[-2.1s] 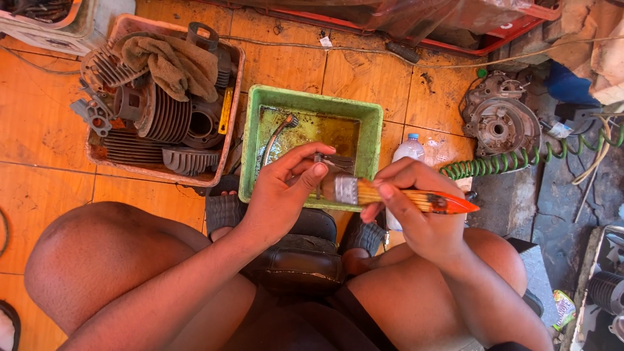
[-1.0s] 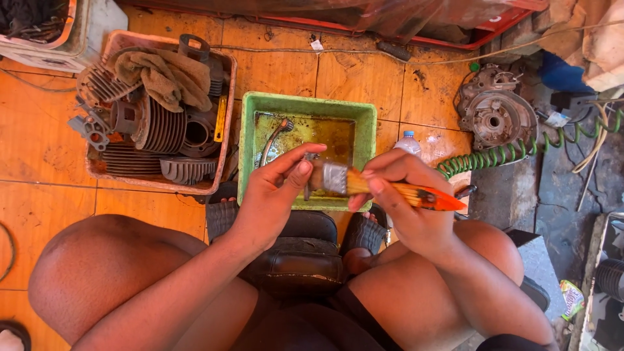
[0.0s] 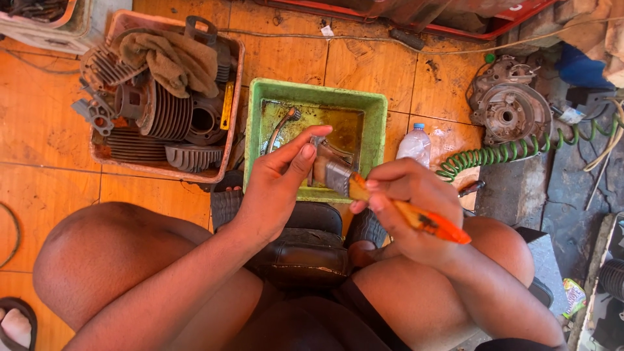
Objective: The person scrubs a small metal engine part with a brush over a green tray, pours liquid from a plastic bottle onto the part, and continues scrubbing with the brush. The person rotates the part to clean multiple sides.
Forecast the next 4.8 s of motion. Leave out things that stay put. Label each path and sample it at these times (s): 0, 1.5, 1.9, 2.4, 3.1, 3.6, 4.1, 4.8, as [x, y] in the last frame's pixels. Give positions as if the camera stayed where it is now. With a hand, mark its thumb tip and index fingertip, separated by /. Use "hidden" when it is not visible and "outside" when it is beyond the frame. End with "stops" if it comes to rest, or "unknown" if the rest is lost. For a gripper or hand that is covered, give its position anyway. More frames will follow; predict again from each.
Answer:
wooden paintbrush with orange tip: [386, 202] [387, 201] [449, 165] [463, 160] [399, 186] [380, 207] [392, 182] [387, 181]
small metal reed valve block: [327, 163] [333, 170] [346, 162] [344, 116] [332, 123] [331, 125] [319, 131] [315, 141]
left hand: [307, 149]/[321, 126] [330, 185]/[344, 171] [336, 142]/[353, 158] [324, 83]/[360, 106] [318, 91]/[344, 100] [311, 99]/[336, 110] [306, 99]/[321, 118] [313, 107]/[326, 132]
right hand: [366, 196]/[361, 196] [369, 198]/[368, 194] [439, 161]/[436, 157] [454, 158]/[456, 148] [381, 182]/[385, 182] [359, 200]/[360, 200] [383, 184]/[377, 177] [373, 178]/[369, 173]

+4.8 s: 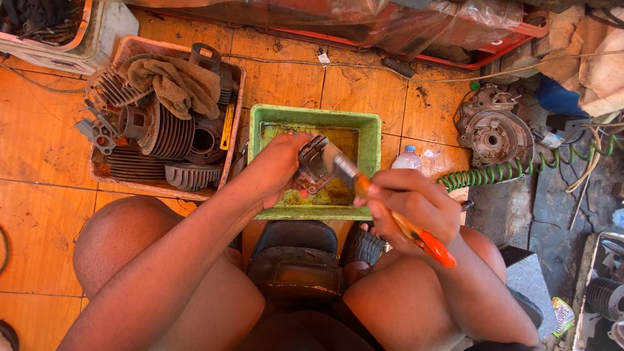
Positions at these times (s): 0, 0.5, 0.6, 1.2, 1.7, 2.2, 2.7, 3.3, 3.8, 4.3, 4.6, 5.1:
wooden paintbrush with orange tip: [384, 205] [390, 204] [388, 206] [391, 213] [395, 207] [393, 204] [390, 214] [425, 171] [416, 172] [392, 170] [395, 171] [398, 177]
left hand: [314, 133]/[325, 156] [323, 138]/[332, 159] [318, 134]/[329, 156] [327, 135]/[336, 152] [327, 137]/[336, 157] [318, 137]/[330, 156] [323, 142]/[333, 162] [309, 132]/[300, 164] [315, 136]/[303, 169] [315, 143]/[309, 176] stops
right hand: [371, 202]/[367, 197] [374, 199]/[369, 190] [369, 200]/[364, 193] [367, 203]/[365, 202] [376, 197]/[371, 194] [377, 194]/[374, 195] [374, 208]/[368, 203] [427, 164]/[406, 159] [403, 176]/[416, 163] [376, 172]/[390, 162] [383, 178]/[391, 165] [384, 181]/[395, 166]

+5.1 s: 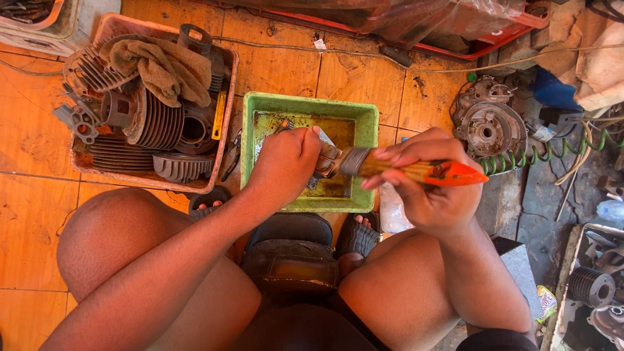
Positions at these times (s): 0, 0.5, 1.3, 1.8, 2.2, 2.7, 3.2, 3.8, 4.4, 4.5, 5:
wooden paintbrush with orange tip: [405, 169] [390, 179] [402, 173] [417, 170] [412, 173] [411, 167] [396, 179] [393, 187] [439, 151] [435, 154] [408, 173]
small metal reed valve block: [325, 158] [323, 156] [325, 155] [324, 154] [324, 157] [322, 155] [319, 150] [321, 153] [333, 144] [338, 146] [344, 139]
left hand: [314, 129]/[305, 163] [313, 129]/[306, 164] [313, 126]/[304, 161] [313, 126]/[300, 159] [316, 129]/[306, 164] [314, 127]/[312, 164] [311, 122]/[303, 157] [313, 126]/[311, 159] [325, 122]/[344, 144] [325, 128]/[340, 143] [328, 132]/[335, 142]
right hand: [390, 173]/[402, 157] [376, 187]/[387, 174] [388, 178]/[399, 162] [406, 174]/[415, 160] [402, 176]/[412, 162] [401, 168]/[413, 157] [387, 184]/[396, 172] [382, 196]/[397, 190] [432, 153]/[438, 145] [429, 156]/[431, 147] [399, 171]/[388, 170]

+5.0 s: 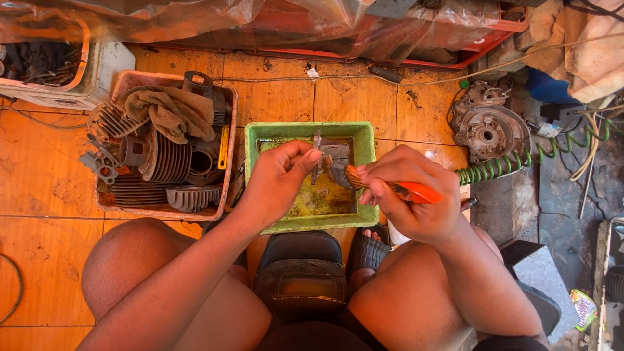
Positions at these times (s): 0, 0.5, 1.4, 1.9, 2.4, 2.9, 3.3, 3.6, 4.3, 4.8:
wooden paintbrush with orange tip: [382, 183] [375, 188] [400, 163] [397, 167] [399, 166] [400, 166] [402, 160] [403, 158] [403, 161] [433, 152]
small metal reed valve block: [330, 158] [330, 159] [325, 178] [325, 183] [324, 183] [325, 184] [324, 183] [323, 179] [321, 172] [322, 172]
left hand: [313, 153]/[322, 162] [315, 156]/[323, 164] [320, 160]/[320, 171] [321, 165]/[321, 177] [320, 165]/[320, 176] [322, 165]/[324, 173] [321, 164]/[321, 174] [318, 159]/[320, 169] [314, 154]/[315, 164] [315, 159]/[316, 166]
right hand: [373, 183]/[365, 183] [361, 189]/[355, 191] [412, 144]/[399, 160] [403, 148]/[389, 165] [406, 145]/[391, 165] [408, 144]/[394, 166] [412, 139]/[398, 158] [416, 140]/[401, 158] [410, 142]/[396, 161] [453, 131]/[435, 146]

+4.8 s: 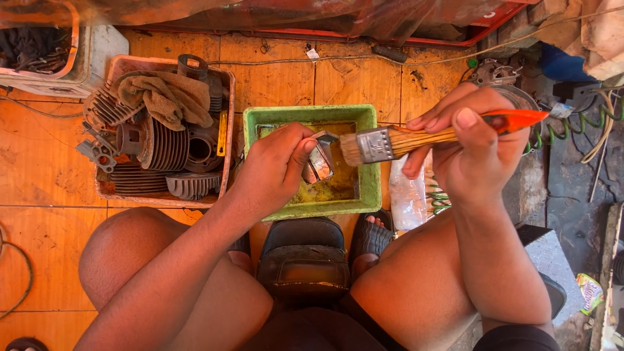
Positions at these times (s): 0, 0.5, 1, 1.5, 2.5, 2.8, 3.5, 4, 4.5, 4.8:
wooden paintbrush with orange tip: [437, 135] [408, 158] [400, 156] [399, 159] [370, 158] [363, 153] [366, 158] [392, 141] [390, 153] [384, 167]
small metal reed valve block: [320, 158] [318, 160] [312, 164] [308, 152] [293, 131] [290, 125] [292, 128] [292, 119] [295, 121] [300, 125]
left hand: [311, 144]/[313, 152] [312, 143]/[314, 154] [310, 134]/[326, 154] [301, 121]/[285, 153] [267, 111]/[291, 117] [264, 106]/[289, 111] [266, 108]/[287, 103] [270, 104]/[291, 102] [268, 106]/[289, 106] [272, 108]/[292, 108]
right hand: [459, 111]/[439, 128] [410, 143]/[395, 156] [399, 137]/[385, 153] [399, 149]/[383, 158] [384, 150]/[372, 153] [378, 152]/[365, 149] [375, 156]/[362, 158] [402, 144]/[391, 143] [414, 151]/[392, 153] [391, 155]/[379, 166]

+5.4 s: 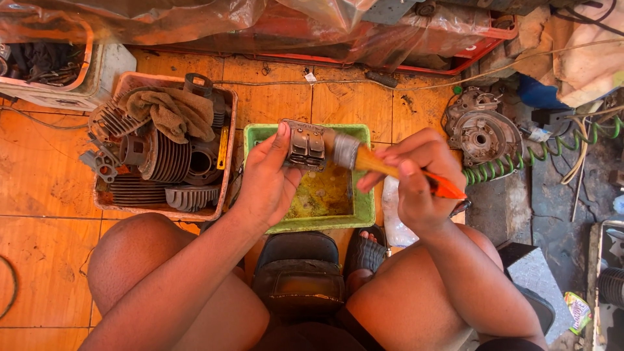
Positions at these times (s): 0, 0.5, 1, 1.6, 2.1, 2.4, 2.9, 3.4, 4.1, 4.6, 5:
wooden paintbrush with orange tip: [390, 169] [393, 193] [375, 205] [375, 203] [374, 199] [372, 199] [439, 159] [407, 175] [393, 170] [387, 183] [384, 181]
small metal reed valve block: [305, 145] [325, 158] [326, 168] [325, 167] [325, 166] [327, 169] [338, 172] [340, 191] [340, 184] stops
left hand: [284, 129]/[304, 131] [312, 149]/[329, 156] [314, 153]/[326, 163] [313, 152]/[325, 165] [312, 148]/[326, 162] [314, 154]/[327, 164] [335, 195]/[343, 168] [337, 209]/[348, 193] [333, 198]/[348, 181] [331, 195]/[343, 177] [331, 194]/[338, 178]
right hand: [406, 159]/[391, 171] [401, 196]/[385, 195] [368, 204]/[370, 214] [367, 205]/[365, 213] [367, 199]/[365, 211] [365, 195]/[361, 206] [465, 139]/[439, 155] [418, 159]/[400, 171] [393, 161]/[384, 168] [382, 186]/[372, 189] [385, 180]/[377, 184]

